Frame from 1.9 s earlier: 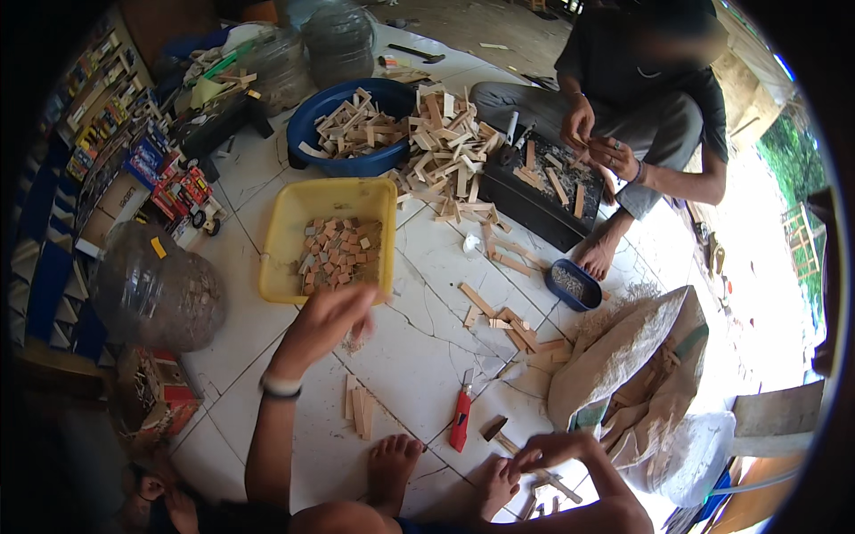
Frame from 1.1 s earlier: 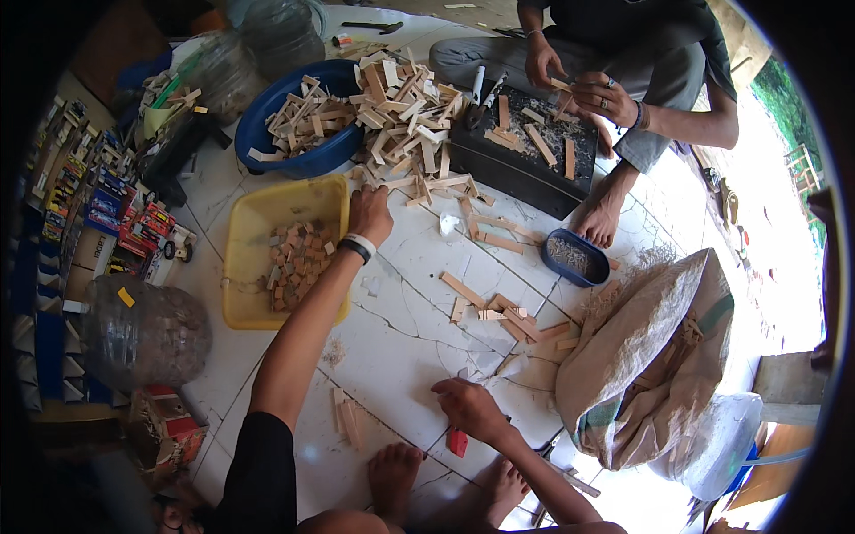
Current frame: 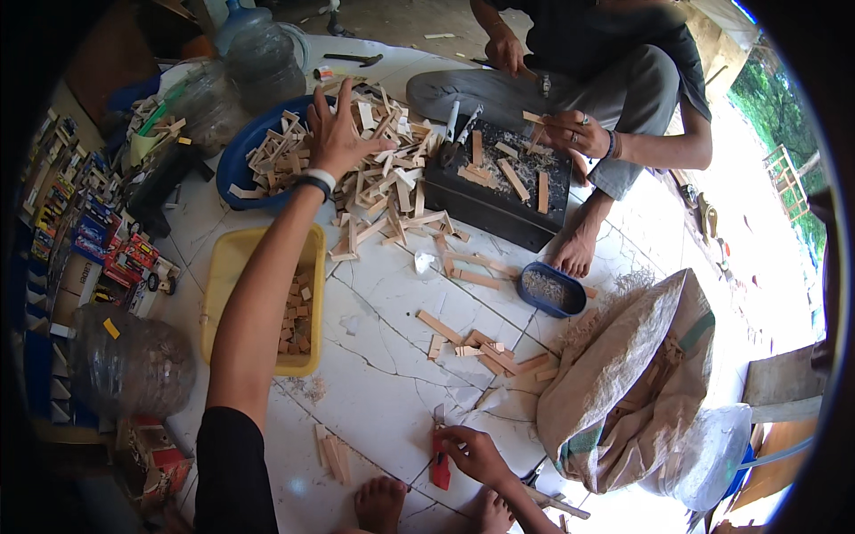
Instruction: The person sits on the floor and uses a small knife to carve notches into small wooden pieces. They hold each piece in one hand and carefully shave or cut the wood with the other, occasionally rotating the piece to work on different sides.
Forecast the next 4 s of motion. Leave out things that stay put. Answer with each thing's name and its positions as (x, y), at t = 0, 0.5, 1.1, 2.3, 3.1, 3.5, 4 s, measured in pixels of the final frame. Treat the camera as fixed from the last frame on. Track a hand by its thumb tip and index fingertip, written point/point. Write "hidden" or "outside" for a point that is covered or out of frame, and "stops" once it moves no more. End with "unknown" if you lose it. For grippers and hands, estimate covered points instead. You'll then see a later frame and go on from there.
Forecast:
red utility knife: (440, 454) (440, 454) (440, 454) (440, 454) (442, 466) (451, 495) (444, 495)
U-shaped wooden piece with black markings: hidden hidden hidden (414, 403) (391, 425) (380, 465) (369, 472)
handful of wooden frame pieces: (361, 120) (369, 124) (349, 111) (377, 341) stops
left hand: (388, 143)/(350, 80) (384, 150)/(365, 105) (347, 125)/(325, 88) (366, 388)/(370, 370) (382, 449)/(382, 440) (376, 474)/(373, 466) (369, 482)/(374, 469)
right hand: (445, 443)/(439, 434) (462, 436)/(458, 430) (465, 432)/(460, 426) (474, 438)/(474, 426) (441, 476)/(436, 467) (435, 495)/(439, 442) (436, 503)/(424, 464)

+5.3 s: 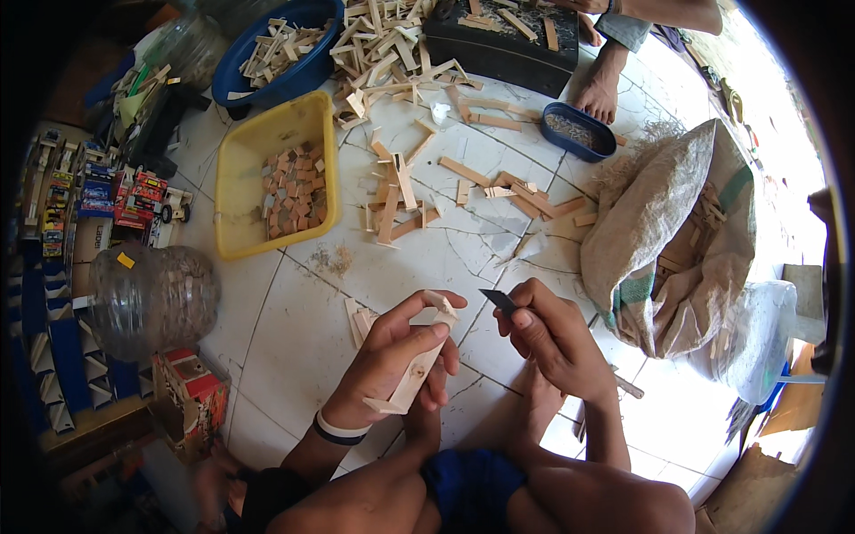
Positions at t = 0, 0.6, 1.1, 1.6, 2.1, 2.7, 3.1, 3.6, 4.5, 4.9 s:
red utility knife: (510, 310) (534, 296) (515, 291) (495, 293) (497, 286) (496, 276) (496, 269) (490, 276) (477, 291) (475, 289)
U-shaped wooden piece with black markings: (417, 366) (479, 344) (442, 316) (453, 327) (470, 314) (484, 308) (490, 302) (480, 299) (432, 324) (429, 330)
left hand: (444, 325)/(463, 310) (464, 394)/(469, 290) (455, 334)/(442, 295) (450, 336)/(446, 304) (444, 330)/(450, 304) (457, 325)/(459, 292) (466, 322)/(464, 287) (454, 322)/(458, 290) (440, 330)/(437, 302) (443, 330)/(430, 303)
right hand: (506, 311)/(502, 314) (500, 290)/(499, 305) (508, 294)/(508, 296) (491, 309)/(499, 327) (504, 295)/(502, 324) (492, 308)/(491, 329) (502, 299)/(496, 314) (476, 309)/(474, 321) (469, 311)/(482, 320) (472, 306)/(486, 315)

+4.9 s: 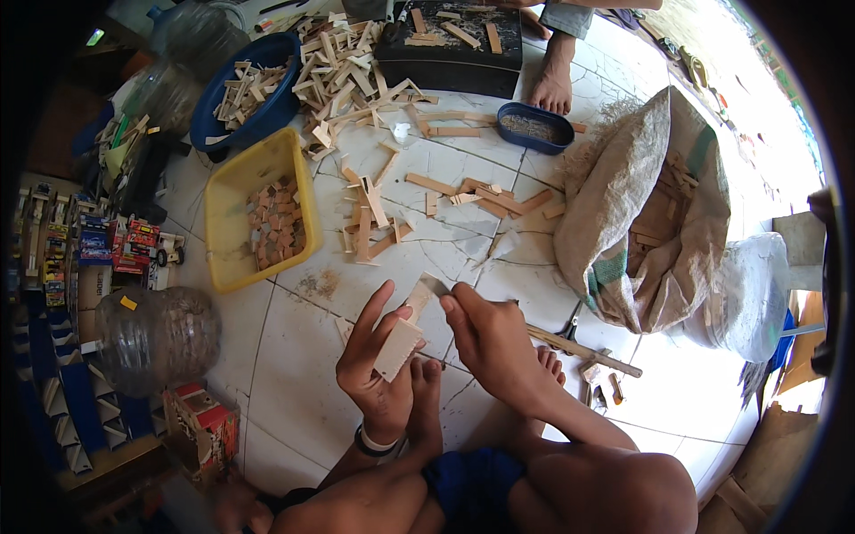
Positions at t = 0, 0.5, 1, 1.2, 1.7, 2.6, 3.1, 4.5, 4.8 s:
red utility knife: (442, 291) (440, 292) (432, 296) (433, 297) (427, 300) (438, 298) (456, 277) (456, 334) (447, 341)
U-shaped wooden piece with black markings: (405, 334) (397, 330) (387, 324) (392, 324) (405, 320) (404, 318) (405, 316) (359, 307) (357, 324)
left hand: (416, 332)/(402, 309) (405, 331)/(395, 310) (399, 328)/(387, 304) (401, 330)/(389, 305) (410, 326)/(404, 303) (411, 330)/(397, 305) (413, 328)/(400, 305) (377, 323)/(380, 317) (374, 330)/(374, 315)
right hand: (442, 307)/(458, 314) (437, 308)/(453, 316) (434, 309)/(450, 320) (435, 308)/(449, 322) (430, 308)/(442, 319) (440, 311)/(456, 314) (457, 292)/(473, 301) (451, 309)/(427, 321) (431, 349)/(422, 302)

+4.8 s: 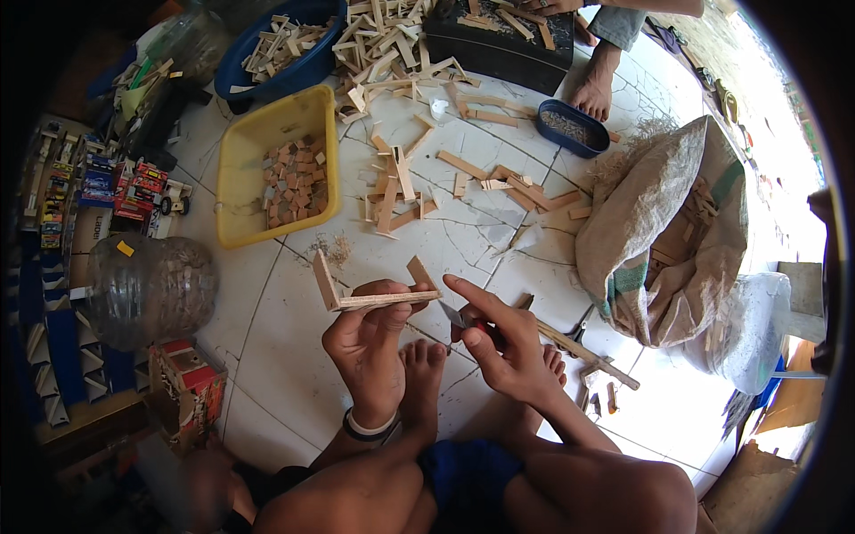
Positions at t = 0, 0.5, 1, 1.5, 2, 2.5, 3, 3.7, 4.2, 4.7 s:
red utility knife: (473, 326) (480, 328) (467, 323) (463, 307) (476, 328) (476, 322) (476, 323) (484, 323) (477, 293) (507, 293)
U-shaped wooden piece with black markings: (379, 295) (385, 304) (383, 311) (402, 337) (439, 328) (393, 291) (387, 290) (393, 303) (429, 325) (406, 292)
left hand: (397, 304)/(399, 288) (408, 314)/(404, 295) (409, 315)/(405, 301) (430, 319)/(423, 307) (447, 312)/(450, 294) (407, 297)/(403, 285) (403, 301)/(399, 284) (420, 307)/(414, 299) (450, 311)/(446, 300) (420, 296)/(414, 285)
right hand: (455, 332)/(451, 282) (454, 340)/(452, 285) (455, 335)/(447, 281) (457, 318)/(450, 273) (476, 285)/(444, 268) (458, 333)/(464, 275) (455, 334)/(456, 291) (462, 330)/(466, 296) (480, 306)/(472, 285) (490, 300)/(501, 271)

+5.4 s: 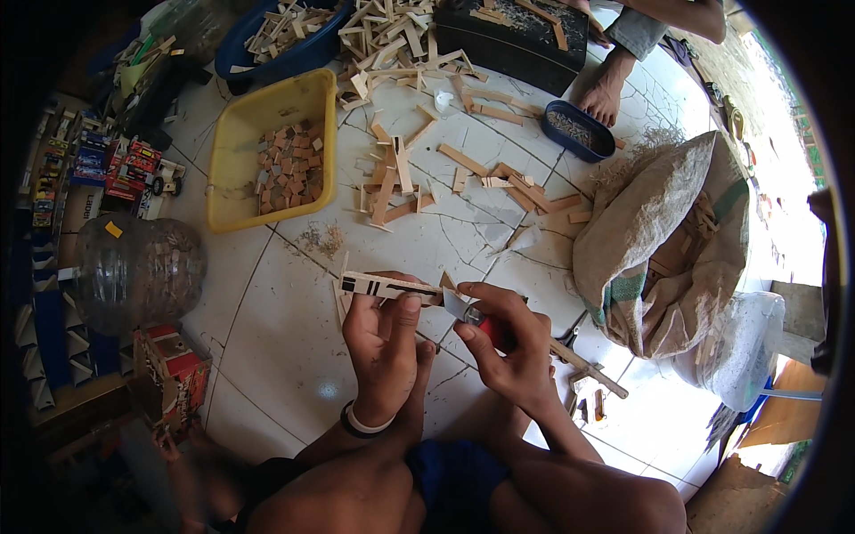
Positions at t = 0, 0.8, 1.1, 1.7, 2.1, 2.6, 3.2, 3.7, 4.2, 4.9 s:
red utility knife: (481, 320) (470, 334) (466, 299) (476, 315) (484, 329) (470, 321) (482, 271) (471, 278) (478, 340) (478, 352)
U-shaped wooden piece with black markings: (393, 287) (398, 271) (399, 285) (356, 296) (422, 295) (431, 307) (457, 304) (418, 313) (408, 344) (417, 363)
left hand: (410, 296)/(406, 280) (400, 280)/(413, 265) (413, 290)/(408, 274) (369, 305)/(364, 285) (397, 284)/(428, 272) (413, 291)/(437, 289) (422, 299)/(419, 252) (431, 298)/(431, 274) (425, 331)/(427, 302) (437, 342)/(431, 314)
right hand: (454, 327)/(466, 287) (447, 337)/(448, 310) (458, 314)/(457, 285) (503, 290)/(491, 268) (478, 339)/(467, 281) (454, 337)/(428, 291) (492, 274)/(466, 257) (476, 292)/(452, 264) (453, 367)/(462, 296) (454, 373)/(443, 314)

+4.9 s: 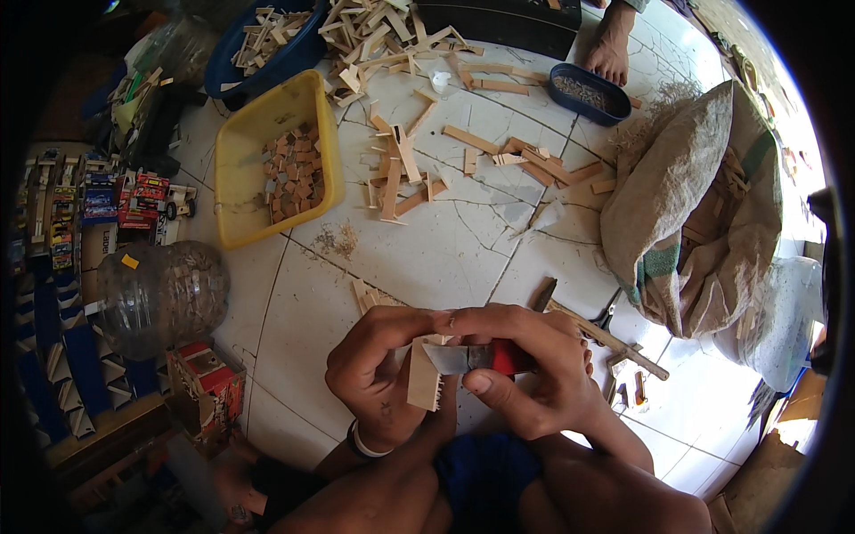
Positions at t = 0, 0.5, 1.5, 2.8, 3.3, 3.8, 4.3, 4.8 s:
red utility knife: (489, 356) (478, 358) (535, 322) (501, 353) (512, 304) (494, 312) (466, 309) hidden
U-shaped wooden piece with black markings: (427, 370) (430, 370) (433, 334) (384, 374) (428, 284) (426, 282) (424, 276) (419, 280)
left hand: (449, 344)/(438, 316) (444, 345)/(423, 322) (433, 321)/(428, 307) (441, 334)/(434, 313) (423, 276)/(428, 260) (428, 275)/(435, 255) (427, 264)/(426, 252) (428, 264)/(425, 256)
right hand: (464, 381)/(447, 317) (454, 379)/(440, 323) (548, 334)/(486, 297) (524, 320)/(443, 331) (514, 249)/(479, 256) (481, 314)/(480, 307) (462, 295)/(467, 284) (456, 293)/(458, 281)

